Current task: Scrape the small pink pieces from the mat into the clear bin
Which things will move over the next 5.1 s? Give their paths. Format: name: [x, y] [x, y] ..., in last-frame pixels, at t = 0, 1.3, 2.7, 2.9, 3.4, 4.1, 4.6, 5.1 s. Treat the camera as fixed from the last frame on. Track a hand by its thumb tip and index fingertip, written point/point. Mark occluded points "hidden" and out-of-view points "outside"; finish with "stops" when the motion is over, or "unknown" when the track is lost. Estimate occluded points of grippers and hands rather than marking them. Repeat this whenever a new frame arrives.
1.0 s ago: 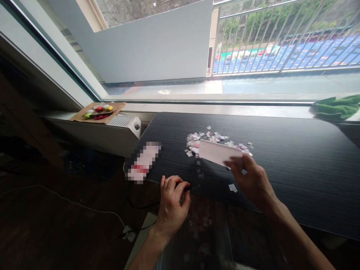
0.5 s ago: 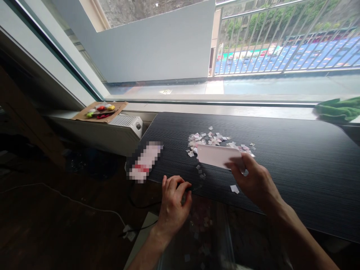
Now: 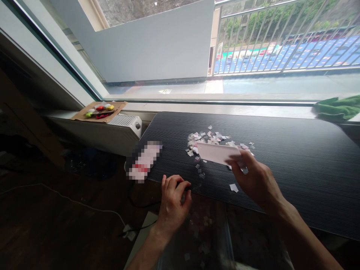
pale pink plastic scraper: [219, 154] [228, 166] [224, 181] [222, 179] [217, 179] [298, 183] [284, 184] [285, 194]
left hand: [186, 190]/[191, 186] [186, 190]/[190, 186] [186, 190]/[190, 187] [186, 191]/[190, 187] [183, 192]/[189, 185] [193, 195]/[200, 192] [207, 198]/[213, 193] [206, 200]/[214, 193]
right hand: [234, 163]/[231, 158] [237, 175]/[237, 171] [237, 188]/[236, 184] [234, 186]/[232, 182] [227, 184]/[226, 181] [313, 196]/[311, 192] [295, 199]/[296, 194] [305, 209]/[300, 205]

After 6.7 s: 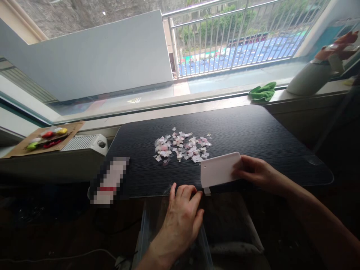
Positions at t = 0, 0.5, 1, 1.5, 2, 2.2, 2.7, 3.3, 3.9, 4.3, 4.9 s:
pale pink plastic scraper: [221, 170] [237, 160] [221, 153] [216, 167] [213, 168] [214, 172] [207, 179] [209, 181] [231, 153] [226, 154] [222, 157]
left hand: [197, 208]/[205, 195] [186, 210]/[195, 196] [185, 210]/[193, 195] [186, 212]/[193, 196] [171, 204]/[177, 192] [171, 204]/[176, 192] [170, 205]/[176, 192] [167, 202]/[177, 191] [188, 206]/[198, 192] stops
right hand: [232, 173]/[230, 169] [248, 165]/[249, 164] [228, 160]/[232, 159] [224, 174]/[226, 171] [218, 177]/[221, 173] [220, 180]/[223, 177] [215, 187]/[217, 185] [219, 187]/[218, 183] [236, 162]/[238, 159] [232, 162]/[234, 160] [228, 161]/[231, 151]

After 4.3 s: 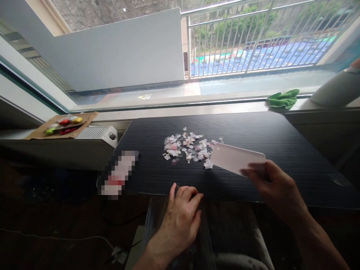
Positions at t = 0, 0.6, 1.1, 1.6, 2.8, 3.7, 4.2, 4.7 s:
pale pink plastic scraper: [238, 160] [234, 163] [240, 162] [234, 165] hidden [244, 161] [249, 166] [248, 173]
right hand: [245, 171]/[247, 168] [241, 169]/[244, 159] [242, 170]/[247, 160] [243, 173]/[245, 162] unknown

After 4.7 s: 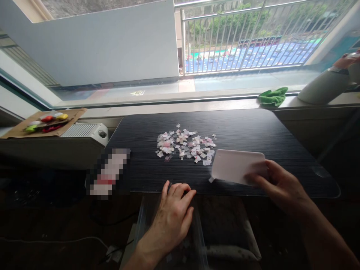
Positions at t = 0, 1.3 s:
pale pink plastic scraper: [239, 167] [243, 178]
left hand: [186, 206]/[197, 193] [187, 198]/[196, 189]
right hand: [247, 174]/[247, 167] [257, 184]/[255, 179]

